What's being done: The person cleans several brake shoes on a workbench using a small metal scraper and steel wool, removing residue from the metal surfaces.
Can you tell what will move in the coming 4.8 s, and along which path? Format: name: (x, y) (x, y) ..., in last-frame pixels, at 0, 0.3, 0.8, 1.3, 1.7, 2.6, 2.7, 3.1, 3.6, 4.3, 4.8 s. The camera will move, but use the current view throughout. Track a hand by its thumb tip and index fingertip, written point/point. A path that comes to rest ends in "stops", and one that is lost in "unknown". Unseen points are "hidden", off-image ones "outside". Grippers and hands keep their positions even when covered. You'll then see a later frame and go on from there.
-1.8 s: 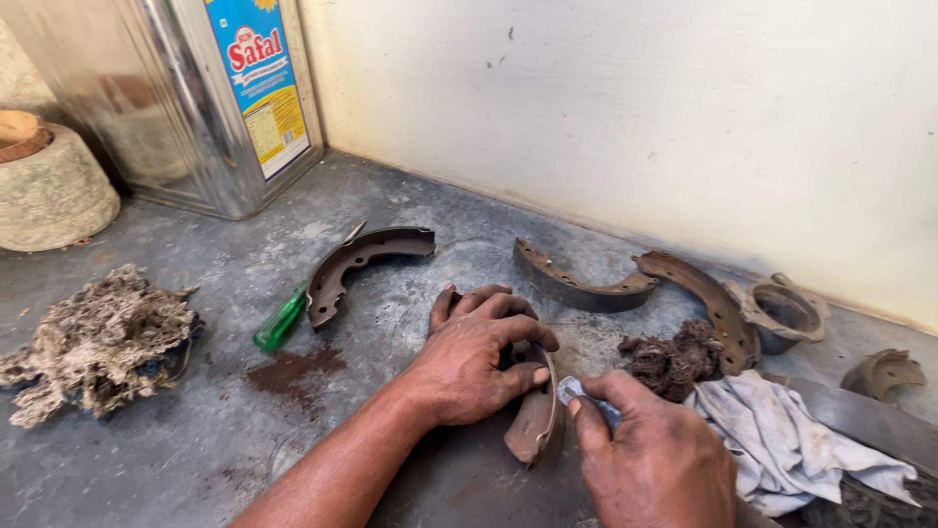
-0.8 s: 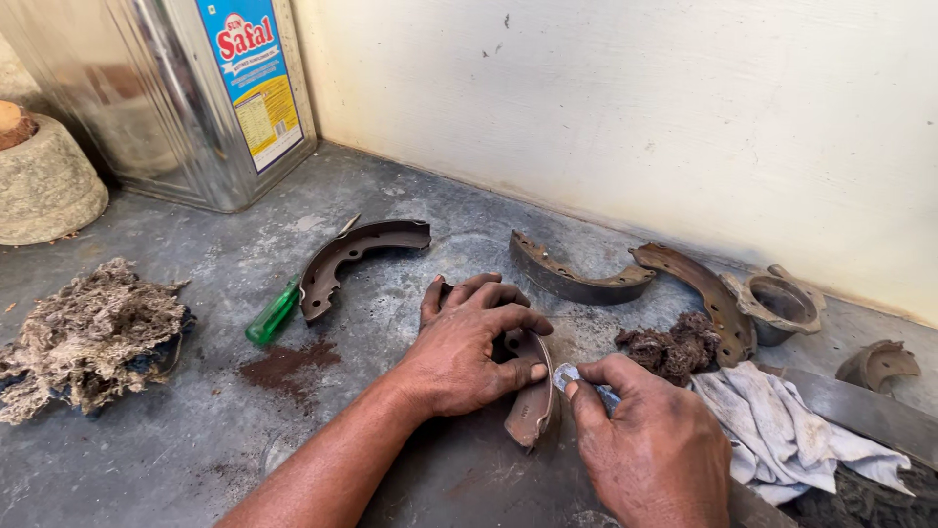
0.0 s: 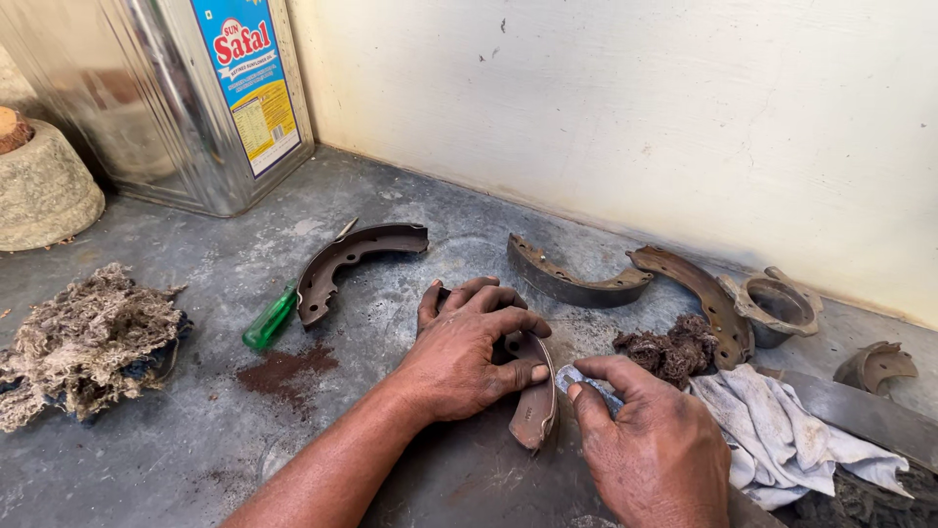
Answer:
rusty curved brake shoe: (538, 389) (537, 389) (537, 388) (539, 387) (537, 387) (535, 386) (533, 369) (531, 380) (532, 400) (534, 395) (538, 376)
flat metal scraper: (576, 381) (573, 389) (572, 397) (573, 397) (569, 415) (561, 390) (555, 401) (548, 396) (575, 378) (558, 375) (585, 384)
right hand: (571, 387)/(583, 376) (568, 389)/(580, 374) (573, 406)/(583, 389) (575, 410)/(581, 391) (572, 422)/(577, 400) (566, 415)/(563, 378) (571, 412)/(568, 375) (557, 423)/(552, 382) (586, 384)/(583, 354) (577, 392)/(563, 366) (590, 398)/(590, 368)

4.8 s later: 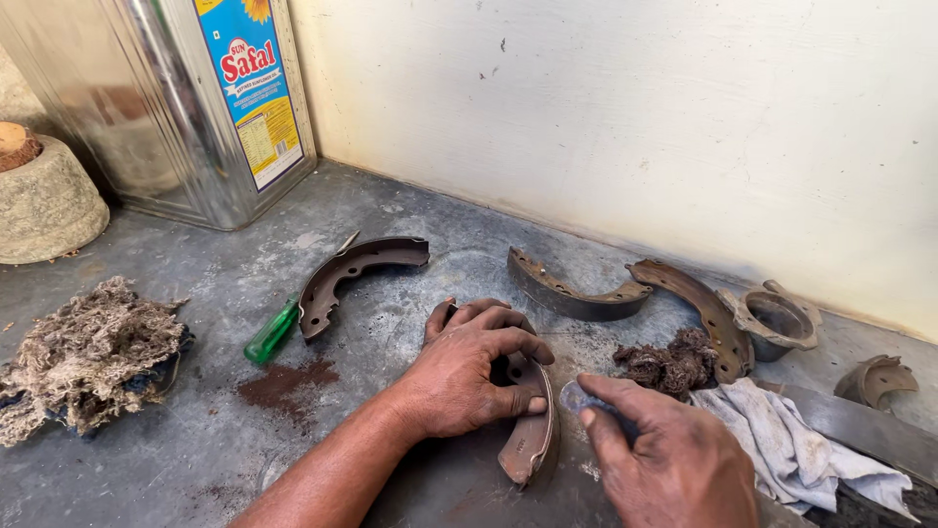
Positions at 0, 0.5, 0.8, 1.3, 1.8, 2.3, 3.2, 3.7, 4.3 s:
flat metal scraper: (583, 400) (571, 394) (582, 400) (574, 391) (566, 387) (562, 379) (571, 406) (574, 396) (572, 393)
left hand: (543, 417)/(545, 361) (542, 419)/(542, 363) (542, 419)/(544, 362) (543, 418)/(544, 362) (543, 420)/(543, 362) (540, 421)/(542, 364) (538, 393)/(537, 343) (540, 405)/(535, 344) (548, 413)/(539, 346)
right hand: (589, 414)/(588, 383) (572, 408)/(578, 378) (584, 413)/(587, 390) (575, 406)/(585, 376) (571, 402)/(576, 370) (571, 394)/(577, 361) (572, 424)/(579, 392) (579, 414)/(584, 388) (576, 406)/(584, 380)

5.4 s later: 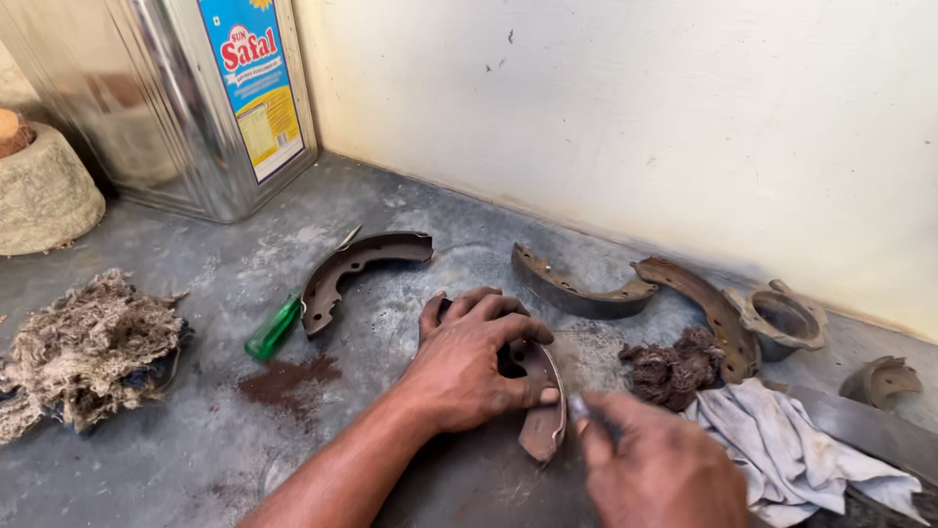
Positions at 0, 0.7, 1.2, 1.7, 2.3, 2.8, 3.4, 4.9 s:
rusty curved brake shoe: (545, 378) (539, 384) (538, 390) (539, 393) (538, 398) (533, 419) (531, 426) (540, 439)
flat metal scraper: (582, 411) (545, 429) (576, 411) (570, 395) (564, 403) (568, 405) (555, 416) (564, 378)
left hand: (554, 414)/(545, 343) (541, 417)/(551, 350) (528, 359)/(504, 299) (528, 361)/(503, 311) (526, 366)/(500, 316) (527, 392)/(515, 312) (532, 381)/(510, 320) (530, 385)/(526, 335)
right hand: (593, 421)/(597, 393) (560, 425)/(561, 388) (591, 425)/(579, 393) (587, 410)/(575, 385) (572, 410)/(566, 378) (566, 424)/(554, 391) (569, 429)/(556, 395) (576, 398)/(573, 369)

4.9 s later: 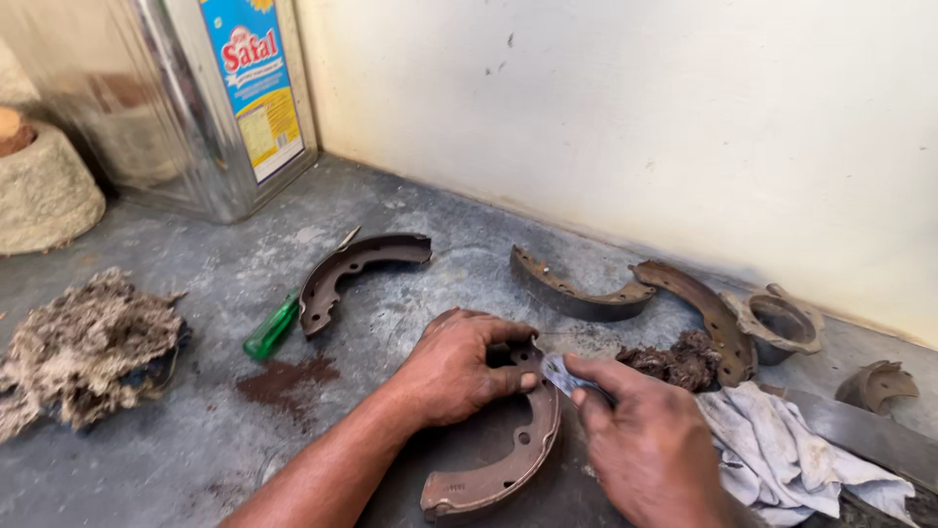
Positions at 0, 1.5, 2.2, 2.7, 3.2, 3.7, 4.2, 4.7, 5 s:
rusty curved brake shoe: (539, 437) (538, 477) (532, 480) (532, 461) (513, 455) (531, 459) (532, 469) (521, 487) (531, 476)
flat metal scraper: (564, 377) (597, 359) (582, 373) (575, 394) (599, 353) (667, 344) (671, 341) (575, 472) (577, 465)
left hand: (530, 383)/(526, 333) (546, 425)/(541, 375) (546, 424)/(543, 370) (538, 404)/(553, 352) (533, 384)/(552, 339) (537, 362)/(528, 352) (538, 363)/(528, 352) (536, 359)/(525, 366) (543, 352)/(523, 363)
right hand: (576, 396)/(573, 368) (606, 378)/(604, 356) (592, 388)/(591, 362) (591, 416)/(589, 382) (592, 378)/(602, 337) (656, 371)/(665, 308) (663, 373)/(699, 319) (585, 508)/(588, 465) (586, 494)/(590, 457)

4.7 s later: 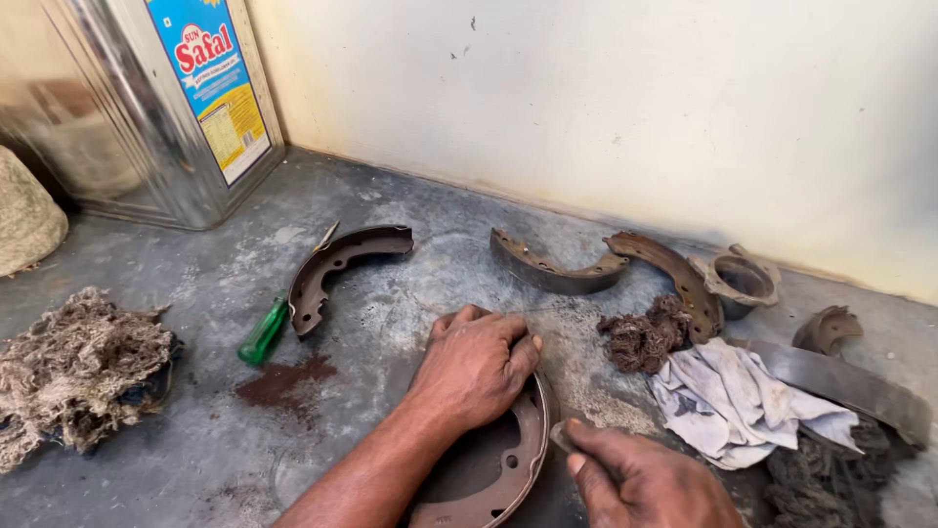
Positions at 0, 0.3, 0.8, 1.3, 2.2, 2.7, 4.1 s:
rusty curved brake shoe: (528, 456) (535, 446) (535, 441) (536, 438) stops
flat metal scraper: (567, 439) (568, 432) (558, 407) (552, 392) (544, 377) (551, 383) (553, 382)
left hand: (537, 343)/(523, 348) (542, 336)/(520, 346) (545, 333)/(526, 344) (543, 328)/(526, 343) (539, 329)/(519, 349) (536, 318)/(520, 324) (536, 322)/(516, 338)
right hand: (578, 468)/(577, 431) (577, 456)/(577, 424) (575, 429)/(571, 405) (575, 415)/(570, 401) (567, 399)/(566, 382) (561, 399)/(569, 375) (562, 396)/(557, 372)

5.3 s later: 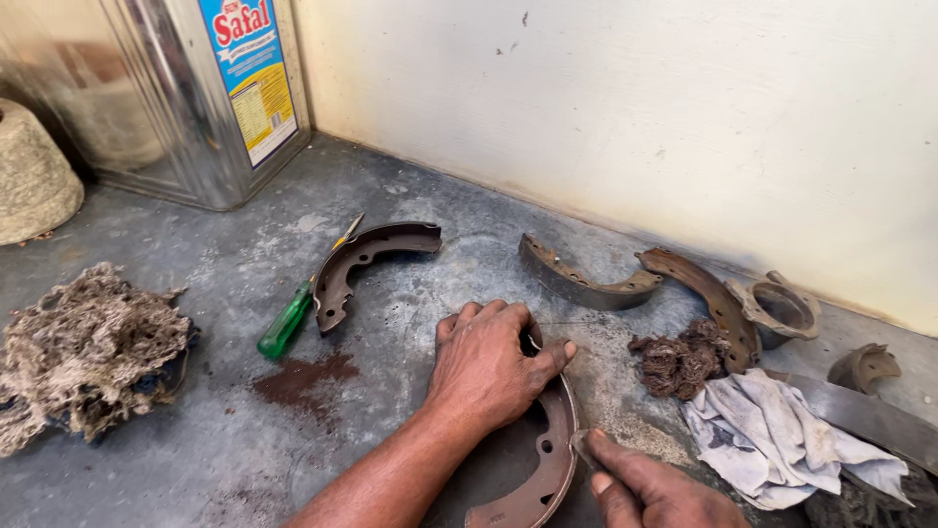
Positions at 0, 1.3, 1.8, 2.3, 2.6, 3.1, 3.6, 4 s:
rusty curved brake shoe: (561, 441) (559, 441) (562, 444) (560, 443) (561, 439) (557, 410) stops
flat metal scraper: (586, 447) (583, 429) (572, 391) (565, 375) (579, 373) (606, 379) (600, 402) (582, 423)
left hand: (574, 355)/(530, 347) (571, 353)/(526, 344) (573, 350)/(528, 347) (554, 330)/(524, 345) (557, 331)/(527, 327) (531, 307)/(506, 311) (572, 351)/(529, 333) (557, 340)/(526, 338)
right hand: (602, 479)/(600, 439) (598, 446)/(594, 414) (593, 420)/(595, 392) (570, 389)/(568, 368) (588, 393)/(581, 368) (615, 399)/(609, 372) (621, 426)/(616, 402) (598, 439)/(591, 410)

